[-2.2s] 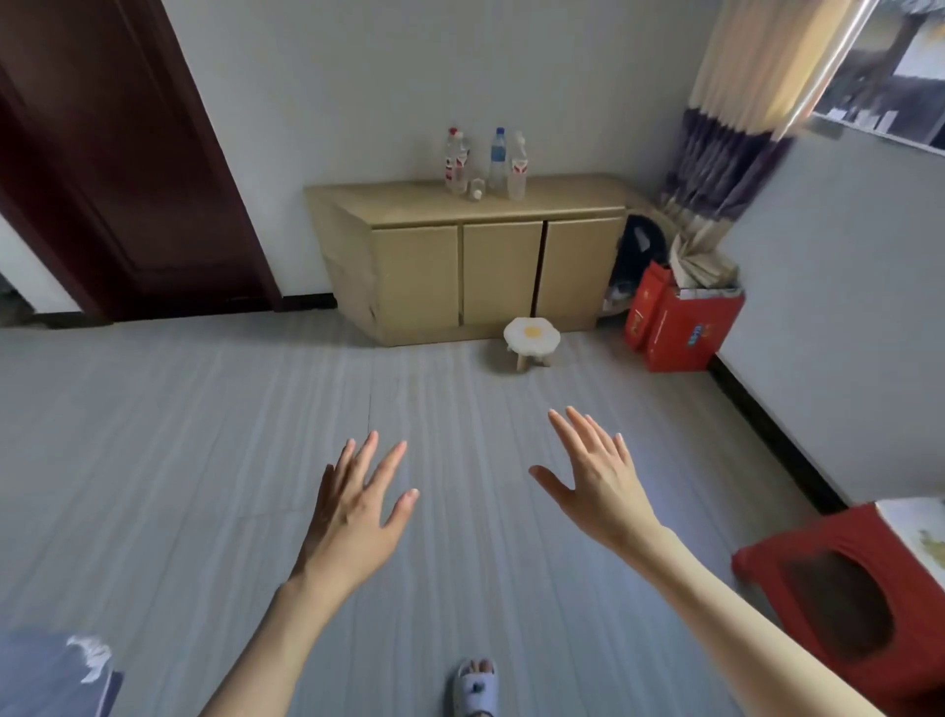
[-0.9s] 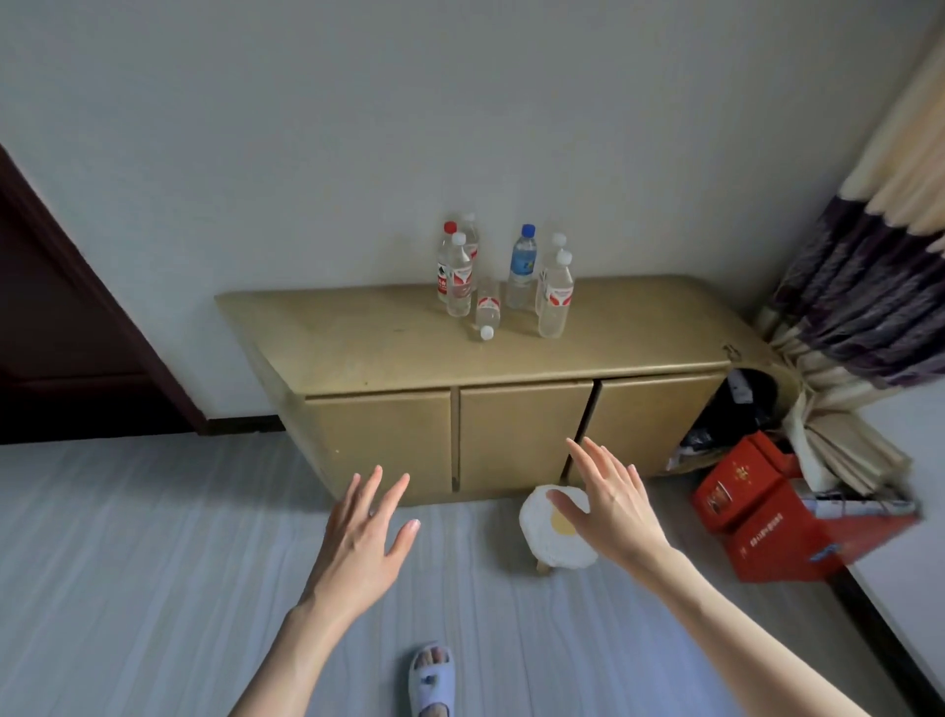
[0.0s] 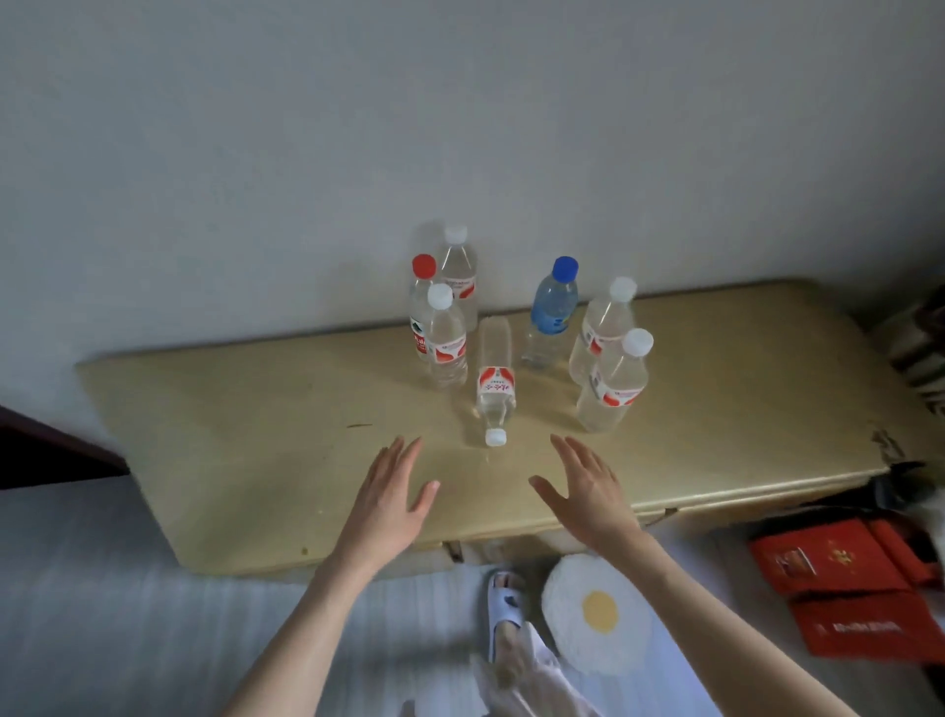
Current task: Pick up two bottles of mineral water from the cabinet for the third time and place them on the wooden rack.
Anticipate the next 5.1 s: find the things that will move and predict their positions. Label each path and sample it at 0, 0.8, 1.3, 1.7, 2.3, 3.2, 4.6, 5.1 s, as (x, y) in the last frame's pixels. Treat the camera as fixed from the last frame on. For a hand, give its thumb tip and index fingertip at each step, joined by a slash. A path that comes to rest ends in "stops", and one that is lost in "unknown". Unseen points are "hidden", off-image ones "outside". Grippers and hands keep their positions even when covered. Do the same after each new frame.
white-capped water bottle with red label: (446, 342) (446, 341) (430, 394) (424, 397) (434, 390) (503, 394) hidden hidden
white-capped water bottle with red label: (496, 380) (498, 381) (501, 377) (477, 371) (482, 375) (560, 395) hidden hidden
left hand: (434, 478)/(415, 432) (461, 336)/(428, 314) (440, 389)/(415, 361) (431, 387)/(410, 363) (447, 390)/(424, 361) (505, 374)/(511, 356) unknown
right hand: (528, 473)/(555, 432) (486, 426)/(513, 412) (525, 403)/(536, 383) (466, 352)/(486, 340) (460, 384)/(492, 348) (543, 370)/(559, 360) unknown

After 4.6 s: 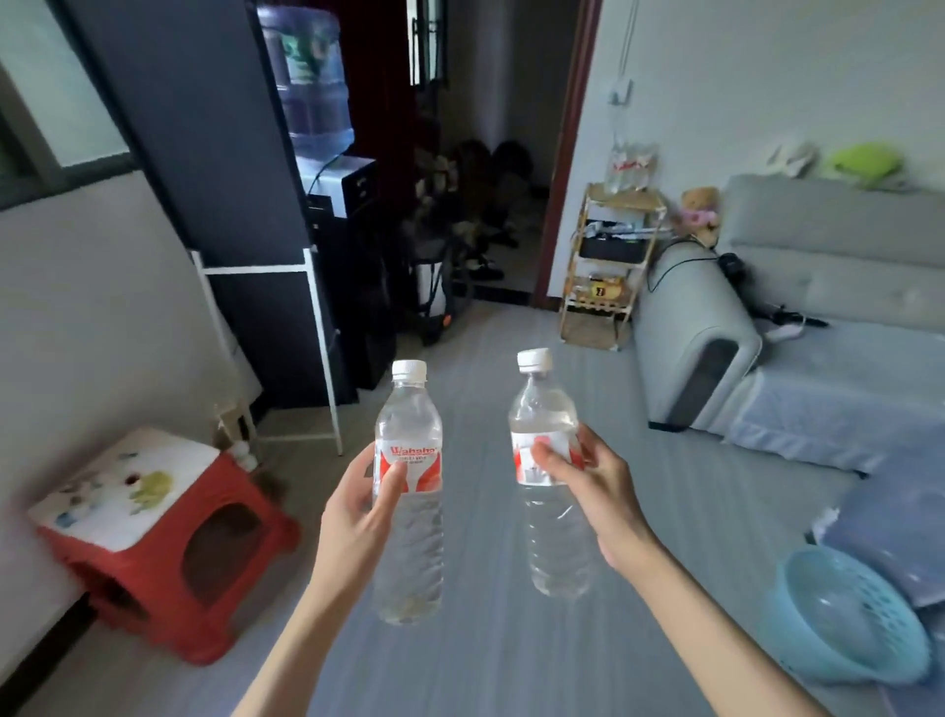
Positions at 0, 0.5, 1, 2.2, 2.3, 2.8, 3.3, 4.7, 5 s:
white-capped water bottle with red label: (409, 495) (532, 309) (578, 228) (627, 176) (628, 176) (628, 181) (632, 176) (632, 167) (633, 166)
white-capped water bottle with red label: (551, 473) (630, 300) (653, 220) (672, 170) (670, 171) (653, 166) (652, 160) stops
left hand: (402, 461)/(404, 438) (542, 270)/(540, 272) (590, 197)/(592, 198) (637, 152)/(626, 160) (638, 153)/(627, 160) (634, 165)/(629, 163) (638, 163)/(632, 159) (635, 144)/(641, 141) (640, 145)/(640, 140)
right hand: (531, 447)/(542, 443) (624, 287)/(633, 289) (648, 207)/(651, 208) (669, 164)/(671, 165) (667, 165)/(670, 166) (646, 164)/(657, 164) (645, 160)/(654, 159) (651, 146)/(646, 140) (649, 145)/(650, 144)

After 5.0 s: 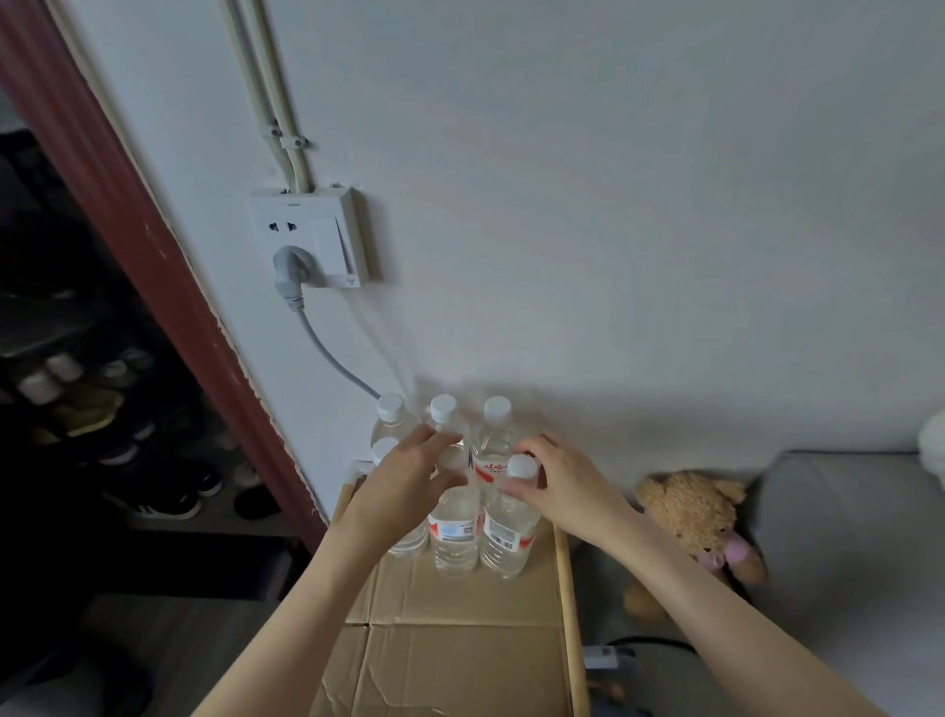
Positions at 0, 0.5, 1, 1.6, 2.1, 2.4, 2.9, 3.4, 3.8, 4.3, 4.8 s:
white-capped water bottle with red label: (455, 519) (453, 521) (448, 521) (446, 508) (444, 500) stops
white-capped water bottle with red label: (511, 520) (514, 521) (513, 518) (497, 505) (506, 506) (501, 506) stops
left hand: (461, 471)/(463, 429) (456, 470)/(471, 434) (457, 467)/(460, 434) (456, 454)/(458, 420) (399, 528)/(348, 469) (415, 520)/(399, 485) (396, 529)/(392, 493) (402, 533)/(385, 512) (368, 520)/(414, 549) (371, 513)/(408, 549) (369, 508)/(382, 506)
right hand: (496, 481)/(504, 445) (511, 485)/(501, 443) (511, 472)/(500, 441) (495, 463)/(484, 432) (490, 540)/(522, 476) (480, 538)/(508, 509) (472, 531)/(498, 499) (480, 544)/(501, 500) (513, 525)/(505, 517) (510, 520)/(500, 514) (510, 518)/(494, 514)

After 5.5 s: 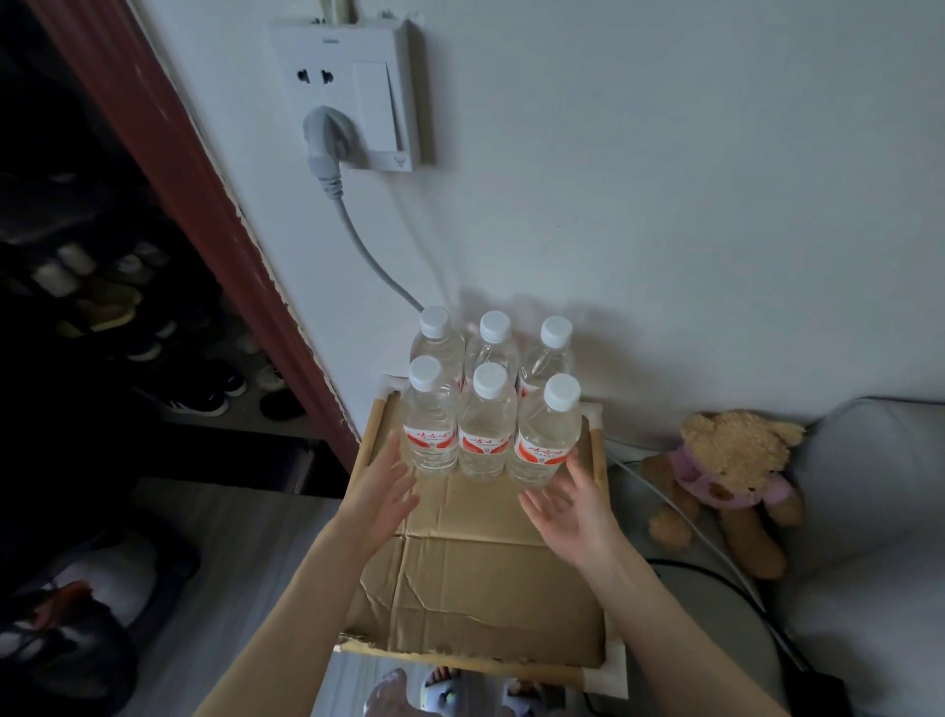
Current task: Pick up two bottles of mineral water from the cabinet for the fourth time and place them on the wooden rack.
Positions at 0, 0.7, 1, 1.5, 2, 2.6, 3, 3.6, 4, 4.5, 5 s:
left hand: (402, 427)/(397, 434) outside unknown
right hand: (565, 449)/(539, 461) outside/(162, 669) unknown

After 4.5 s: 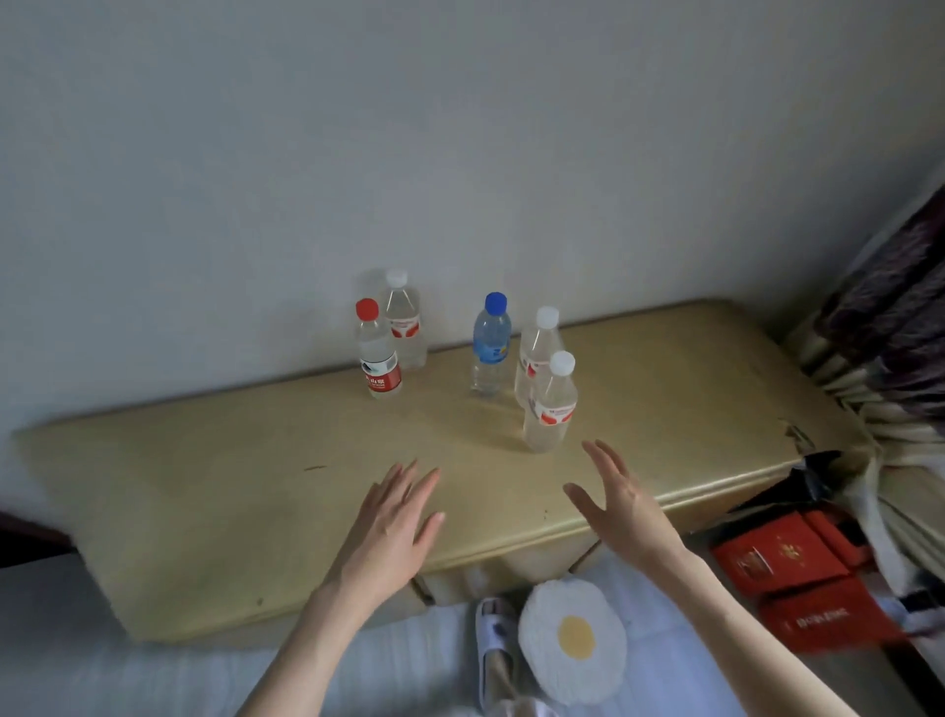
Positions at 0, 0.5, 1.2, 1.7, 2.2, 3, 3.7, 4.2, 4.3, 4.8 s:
white-capped water bottle with red label: (537, 353) (537, 353) (544, 344) (538, 365) (553, 466) hidden hidden hidden hidden hidden
white-capped water bottle with red label: (551, 405) (551, 406) (597, 416) (618, 412) (682, 583) hidden hidden hidden hidden hidden
left hand: (440, 512)/(435, 465) (521, 359)/(513, 344) (562, 324)/(550, 312) (548, 332)/(537, 328) (603, 374)/(613, 386) unknown
right hand: (566, 483)/(583, 437) (541, 390)/(557, 365) (582, 400)/(610, 365) (610, 390)/(644, 368) (708, 534)/(744, 532) unknown

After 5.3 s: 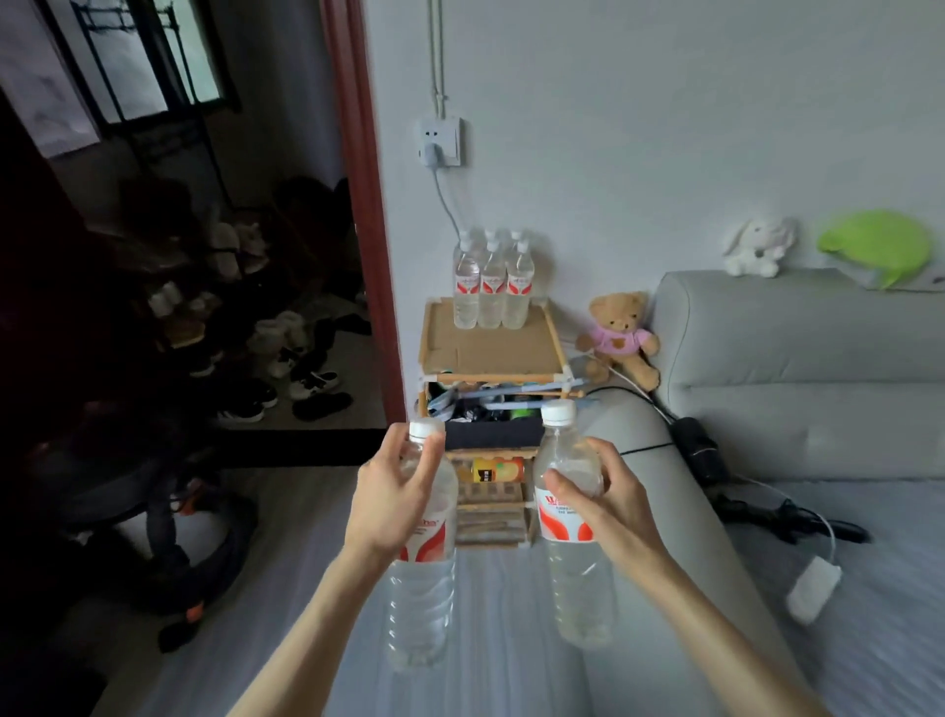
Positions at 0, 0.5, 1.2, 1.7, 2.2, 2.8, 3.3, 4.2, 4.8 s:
white-capped water bottle with red label: (422, 544) (477, 332) (468, 276) (471, 276) (468, 272) (469, 270) (467, 270) (470, 276) (463, 286)
white-capped water bottle with red label: (571, 523) (563, 323) (503, 287) (502, 275) (498, 274) (498, 271) (498, 272) (495, 272) (495, 301)
left hand: (440, 428)/(427, 457) (470, 274)/(464, 291) (474, 250)/(467, 251) (477, 265)/(473, 252) (468, 265)/(469, 247) (472, 261)/(469, 245) (471, 262)/(467, 248) (476, 259)/(466, 255) (469, 295)/(451, 276)
right hand: (542, 475)/(565, 451) (544, 298)/(555, 293) (492, 283)/(504, 269) (491, 281)/(499, 255) (498, 267)/(496, 256) (498, 259)/(491, 249) (499, 263)/(490, 250) (488, 260)/(493, 254) (492, 316)/(507, 307)

